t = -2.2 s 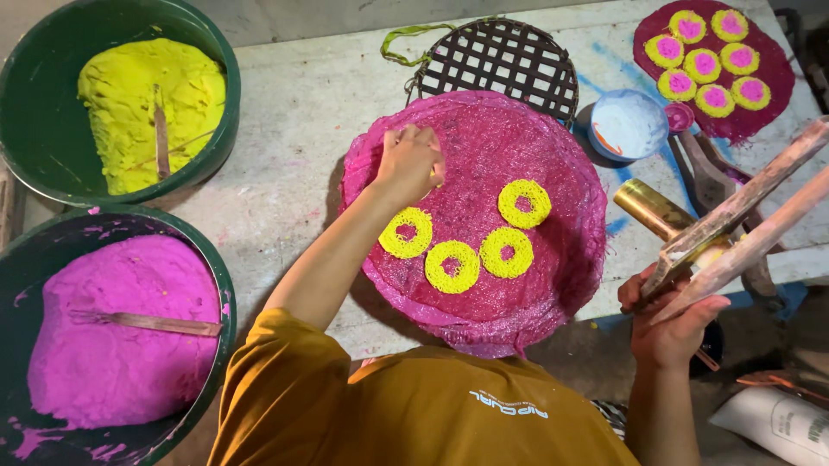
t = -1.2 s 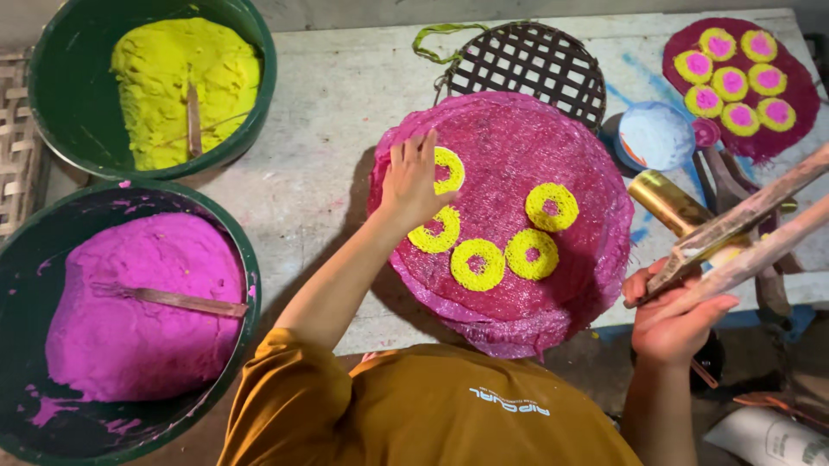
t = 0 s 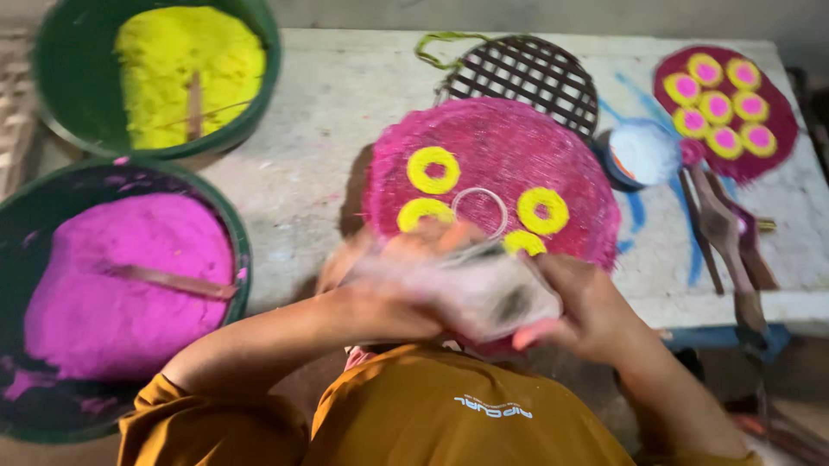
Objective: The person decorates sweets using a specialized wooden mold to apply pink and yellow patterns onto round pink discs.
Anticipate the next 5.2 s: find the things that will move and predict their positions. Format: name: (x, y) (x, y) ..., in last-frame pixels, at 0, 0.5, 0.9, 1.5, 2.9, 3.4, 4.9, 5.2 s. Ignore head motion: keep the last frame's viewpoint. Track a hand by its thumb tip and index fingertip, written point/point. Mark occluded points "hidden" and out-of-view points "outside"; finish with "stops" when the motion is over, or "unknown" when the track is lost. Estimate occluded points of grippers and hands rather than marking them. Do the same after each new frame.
wooden press half with brass barrel: (434, 287) (283, 415) outside outside (150, 172) (152, 170) (193, 217) (163, 218)
wooden press half with white plunger: (492, 295) (304, 411) (157, 286) outside (165, 94) (126, 60) (216, 135) (171, 129)
wooden spatula for yellow dough: (194, 104) (194, 104) (194, 104) hidden (211, 140) (216, 161) (311, 172) (303, 185)
left hand: (458, 308)/(475, 263) (272, 403)/(289, 382) (61, 356)/(92, 313) outside (193, 186)/(155, 136) (170, 154)/(104, 106) (233, 221)/(208, 179) (180, 208)/(150, 168)
right hand: (539, 353)/(540, 288) (310, 437)/(342, 378) (195, 264)/(191, 229) (223, 104)/(227, 94) (177, 163)/(178, 155) (237, 198)/(178, 147) (233, 207)/(227, 195) (238, 208)/(228, 194)

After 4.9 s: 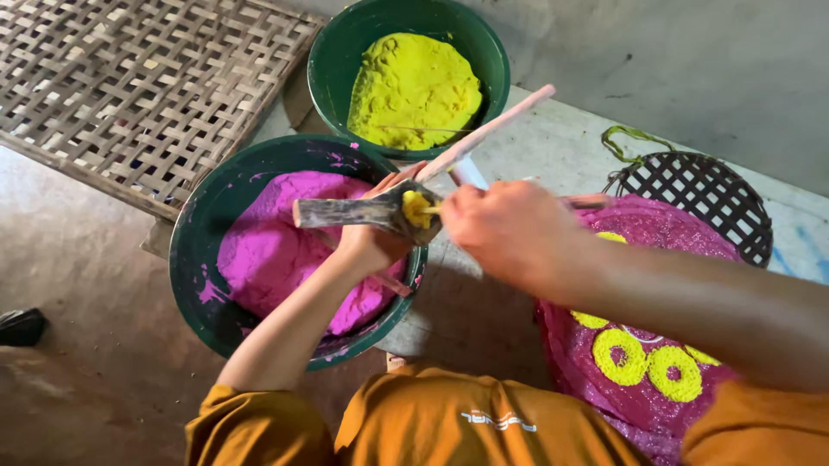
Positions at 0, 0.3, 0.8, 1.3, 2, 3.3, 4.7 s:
wooden press half with brass barrel: (404, 211) (381, 203) (322, 150) (266, 111) (569, 334) (779, 339) (693, 267)
wooden press half with white plunger: (456, 153) (424, 135) (331, 66) (279, 37) (713, 407) outside (746, 266)
wooden spatula for yellow dough: (505, 207) (491, 215) (428, 188) (444, 159) (437, 99) stops
left hand: (435, 227)/(430, 184) (399, 201)/(390, 159) (362, 156)/(337, 114) (301, 124)/(295, 100) (584, 359)/(584, 337) (745, 254)/(792, 233) (659, 168)/(669, 173)
right hand: (473, 225)/(470, 213) (481, 229)/(476, 213) (441, 210)/(429, 179) (450, 179)/(438, 164) (698, 435)/(764, 419) outside/(801, 390) (782, 302)/(748, 341)

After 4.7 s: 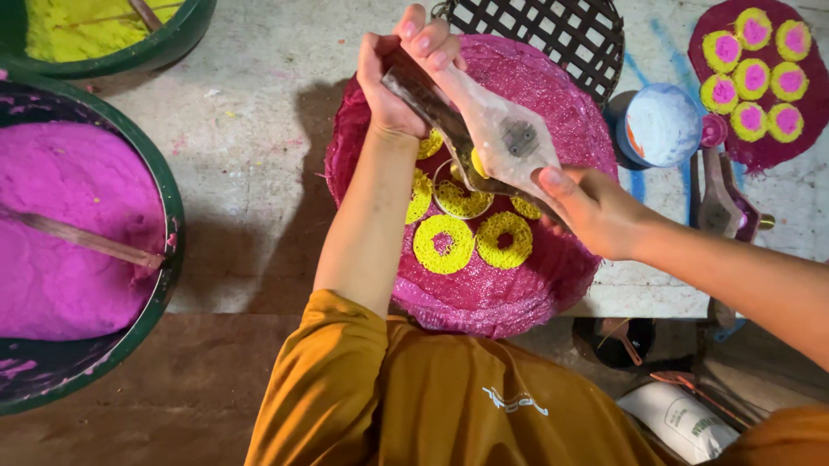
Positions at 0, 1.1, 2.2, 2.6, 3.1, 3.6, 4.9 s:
wooden press half with brass barrel: (464, 153) (686, 209) (631, 198) (615, 203) (496, 182) (441, 150) (578, 146)
wooden press half with white plunger: (512, 136) (768, 240) (705, 230) (687, 241) (555, 176) (473, 123) (630, 141)
white plastic ring mold: (462, 189) (480, 168) (426, 169) (422, 172) (437, 169) (437, 169) (449, 164)
left hand: (392, 34)/(403, 38) (488, 204)/(470, 115) (377, 253)/(332, 220) (428, 208)/(414, 121) (423, 121)/(459, 72) (328, 32)/(365, 55) (454, 198)/(442, 114)
right hand: (548, 168)/(540, 212) (785, 301)/(651, 257) (710, 291)/(603, 234) (688, 299)/(590, 239) (588, 228)/(520, 225) (510, 144)/(519, 206) (663, 195)/(587, 206)

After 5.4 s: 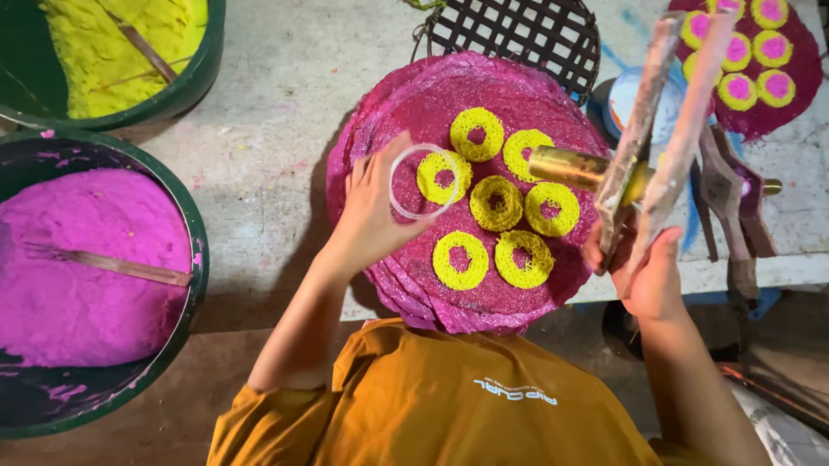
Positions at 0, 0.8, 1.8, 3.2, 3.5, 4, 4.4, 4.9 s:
wooden press half with brass barrel: (615, 179) (423, 305) (178, 386) outside outside outside outside (58, 195)
wooden press half with white plunger: (667, 181) (481, 276) (298, 416) outside outside outside outside (67, 87)
white plastic ring mold: (424, 181) (397, 221) stops
wooden spatula for yellow dough: (146, 52) (146, 52) (146, 52) hidden hidden (77, 111) (108, 171) (164, 170)
left hand: (432, 225)/(405, 138) (475, 333)/(489, 272) (180, 381)/(200, 349) outside outside outside (41, 224)/outside (93, 200)/(65, 148)
right hand: (689, 233)/(601, 230) (536, 336)/(529, 247) (304, 428)/(345, 361) (31, 26)/(47, 26) (76, 86)/(88, 87) (40, 100)/(46, 110) (2, 232)/outside (40, 210)/(28, 195)

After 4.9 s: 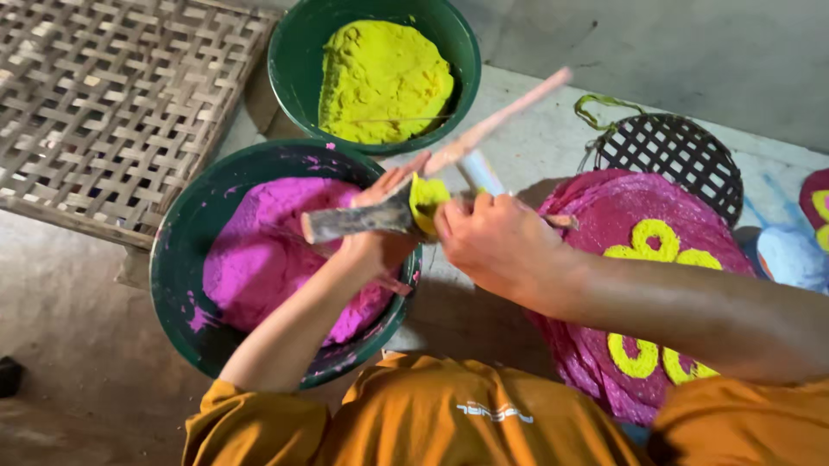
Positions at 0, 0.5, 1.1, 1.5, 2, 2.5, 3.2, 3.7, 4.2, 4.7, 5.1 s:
wooden press half with brass barrel: (412, 211) (365, 143) (305, 100) (447, 177) (557, 317) (704, 306) (662, 288) (681, 270) (672, 279) (802, 282) outside
wooden press half with white plunger: (464, 142) (398, 55) (307, 32) (528, 95) (683, 384) (799, 318) (713, 278) (731, 266) (721, 274) outside outside
white plastic ring mold: (605, 301) (605, 301) (605, 301) (605, 301) (605, 301) (605, 301) (605, 301) (605, 301) (605, 301) (614, 286) (602, 240)
wooden spatula for yellow dough: (499, 216) (436, 187) (417, 187) (406, 102) stops
left hand: (433, 222)/(435, 181) (404, 136)/(380, 92) (330, 111)/(301, 75) (449, 217)/(475, 197) (582, 343)/(573, 315) (711, 341)/(763, 279) (589, 170)/(618, 186) (618, 158)/(638, 176) (615, 172)/(632, 188) (616, 324)/(615, 241) (597, 270)/(578, 196)
right hand: (468, 230)/(466, 218) (459, 220)/(443, 174) (440, 201)/(424, 170) (570, 99)/(518, 33) (676, 398)/(717, 378) outside/(724, 353) (753, 307)/(718, 361) (760, 294)/(734, 332) (752, 297)/(741, 351) outside/(804, 317) outside

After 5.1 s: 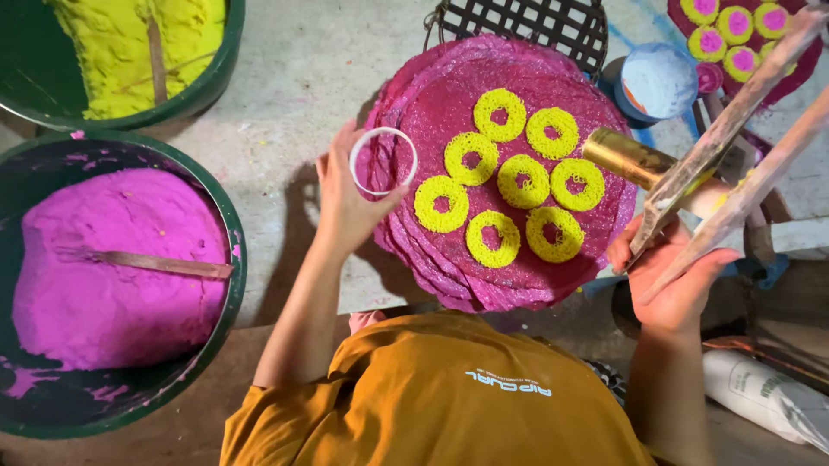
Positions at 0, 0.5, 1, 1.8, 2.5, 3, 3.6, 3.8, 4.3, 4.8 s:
wooden press half with brass barrel: (667, 188) (671, 189) (671, 198) (431, 152) (415, 136) (462, 151) (582, 156) (543, 78) outside (522, 26)
wooden press half with white plunger: (728, 217) (736, 211) (734, 219) (462, 120) (437, 115) (484, 132) (616, 142) (573, 67) outside (504, 24)
white plastic ring mold: (383, 162) (432, 107) (413, 162) (413, 162) (413, 162) (413, 162) (390, 150) (317, 185) (324, 256) hidden
left hand: (409, 190)/(351, 119) (433, 142)/(395, 56) (400, 186)/(364, 148) (302, 48)/(350, 67) (290, 40)/(333, 67) (360, 91)/(395, 93) (411, 185)/(365, 117) (348, 212)/(274, 160) (350, 279)/(300, 232) (348, 269)/(303, 220)
right hand: (750, 264)/(648, 231) (727, 277)/(638, 236) (730, 279)/(643, 238) (495, 123)/(522, 183) (459, 126)/(470, 140) (521, 139)/(537, 178) (645, 190)/(574, 207) (592, 127)/(558, 165) (519, 18)/outside (675, 71)/(703, 46)

